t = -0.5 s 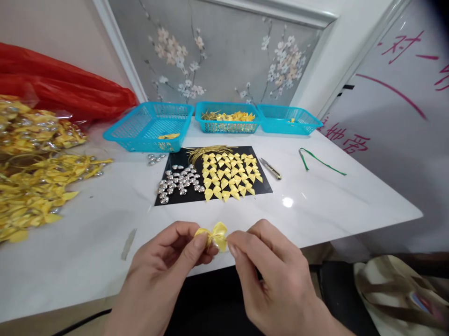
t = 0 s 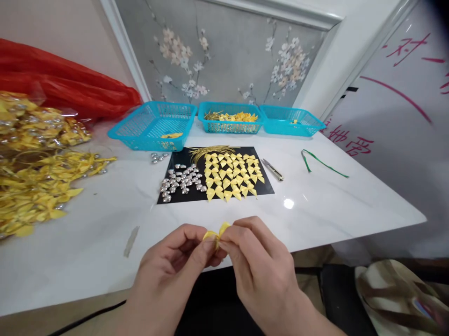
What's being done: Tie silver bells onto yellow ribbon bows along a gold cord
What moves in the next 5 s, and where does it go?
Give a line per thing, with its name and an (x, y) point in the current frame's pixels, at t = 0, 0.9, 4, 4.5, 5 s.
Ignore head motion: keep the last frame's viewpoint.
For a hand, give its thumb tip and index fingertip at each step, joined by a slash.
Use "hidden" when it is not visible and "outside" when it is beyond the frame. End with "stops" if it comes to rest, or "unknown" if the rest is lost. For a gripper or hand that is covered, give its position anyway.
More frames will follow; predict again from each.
yellow ribbon bow with silver bell: (217, 234) (216, 238) (219, 261) (218, 263) (221, 258)
left hand: (217, 236)/(219, 247) (213, 238)/(212, 242) unknown
right hand: (229, 238)/(216, 246) (247, 246)/(228, 243) (235, 260)/(216, 261) (234, 257)/(212, 267) (230, 259)/(225, 267)

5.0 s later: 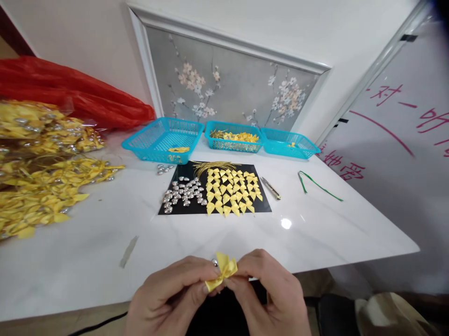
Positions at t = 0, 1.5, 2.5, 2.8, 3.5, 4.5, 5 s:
yellow ribbon bow with silver bell: (222, 272) (219, 244) (222, 242) (219, 240) (219, 245) (217, 254) (217, 259)
sewing needle with yellow thread: hidden (297, 170) (277, 202) (267, 214) (238, 251) (229, 233) hidden
left hand: (208, 278)/(223, 277) (219, 236)/(218, 248) (220, 238)/(220, 254) (213, 240)/(213, 247) (217, 241)/(214, 252) unknown
right hand: (230, 274)/(225, 281) (310, 151)/(307, 158) (280, 205)/(277, 206) (223, 258)/(219, 254) (247, 255)/(234, 252) (238, 227)/(233, 241) (229, 247)/(232, 260)

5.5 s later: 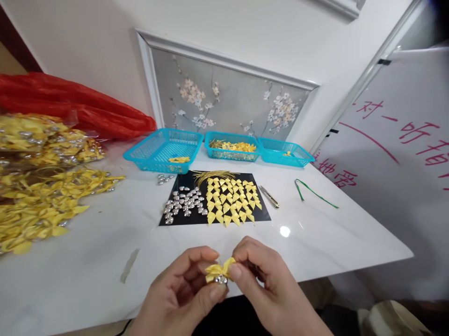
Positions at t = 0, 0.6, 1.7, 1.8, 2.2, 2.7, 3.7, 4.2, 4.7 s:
yellow ribbon bow with silver bell: (220, 272) (222, 284) (211, 262) (212, 261) (209, 262) (218, 260) hidden hidden (224, 256)
gold cord: hidden hidden hidden hidden hidden hidden hidden (227, 166) (207, 218)
sewing needle with yellow thread: hidden hidden (231, 277) (234, 274) (253, 246) (294, 218) hidden hidden hidden
right hand: (230, 264)/(237, 284) (236, 261)/(224, 261) (229, 276)/(230, 288) (234, 273)/(232, 287) (261, 239)/(253, 249) (306, 229)/(292, 224) (239, 170)/(240, 167) (236, 167)/(238, 162) (253, 209)/(247, 217)

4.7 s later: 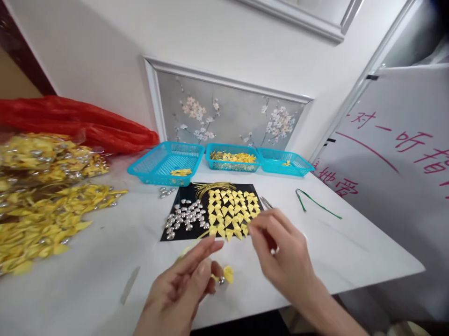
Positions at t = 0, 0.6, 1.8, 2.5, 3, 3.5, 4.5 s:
gold cord: (210, 234) (218, 272) (236, 297) (239, 304) (241, 299) (243, 307) (240, 311)
sewing needle with yellow thread: hidden (256, 266) hidden hidden hidden (245, 292) (236, 293)
left hand: (209, 259)/(212, 243) (231, 254)/(225, 265) (241, 294)/(238, 325) (245, 310)/(244, 320) (242, 305)/outside (229, 305)/(234, 322) (231, 301)/(235, 291)
right hand: (256, 224)/(251, 233) (263, 283)/(253, 276) (253, 281)/(232, 267) (246, 294)/(228, 272) (245, 297)/(228, 274) (256, 305)/(240, 297) (254, 295)/(235, 295)

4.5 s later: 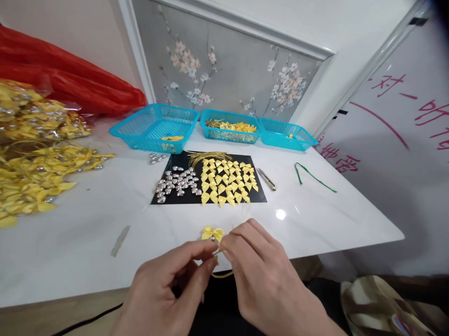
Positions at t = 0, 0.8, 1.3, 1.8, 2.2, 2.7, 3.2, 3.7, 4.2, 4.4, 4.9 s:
yellow ribbon bow with silver bell: (213, 234) (213, 234) (213, 234) (213, 234) (213, 234) (212, 234) (212, 236) (210, 240) (204, 241) (202, 242) (205, 247)
gold cord: (220, 266) (225, 264) (225, 256) (223, 256) (221, 260) (203, 248) (209, 255) (205, 260) (206, 260) (205, 265) (206, 264)
sewing needle with yellow thread: (217, 251) (221, 250) (224, 248) (223, 251) (221, 256) (219, 245) (216, 234) (213, 244) (210, 247) (211, 254) (210, 247)
left hand: (212, 258)/(217, 250) (223, 251)/(220, 246) (218, 251)/(226, 254) (216, 253)/(222, 256) (214, 255)/(222, 263) (199, 241)/(200, 250) (207, 244)/(208, 255) (203, 247)/(204, 253) (199, 250)/(203, 252) (199, 257)/(197, 253) (201, 255)/(198, 246)
right hand: (235, 253)/(216, 253) (238, 250)/(221, 253) (236, 249)/(223, 258) (238, 250)/(219, 257) (235, 252)/(218, 262) (225, 226)/(221, 230) (225, 228)/(218, 239) (221, 245)/(210, 246) (221, 248)/(211, 256) (219, 247)/(212, 259) (219, 247)/(211, 259)

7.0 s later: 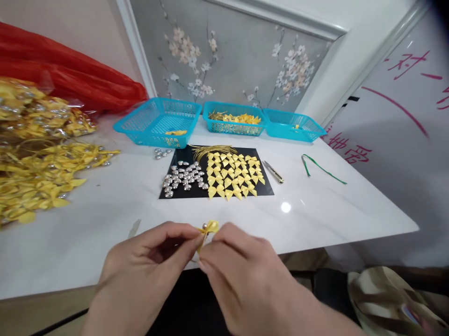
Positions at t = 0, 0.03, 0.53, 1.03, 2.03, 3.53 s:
yellow ribbon bow with silver bell: (210, 228) (210, 227) (205, 220) (199, 219) (201, 225) (201, 234)
gold cord: (200, 247) (198, 248) (199, 244) (188, 244) (188, 249) (189, 257)
sewing needle with yellow thread: (204, 242) (199, 264) (233, 241) (223, 243) (205, 247) (207, 238)
left hand: (200, 238)/(196, 238) (199, 238)/(194, 238) (201, 228)/(186, 228) (200, 230)/(180, 230) (197, 241)/(185, 235) (192, 249)/(188, 240)
right hand: (209, 254)/(196, 270) (212, 257)/(197, 269) (243, 247)/(231, 249) unknown

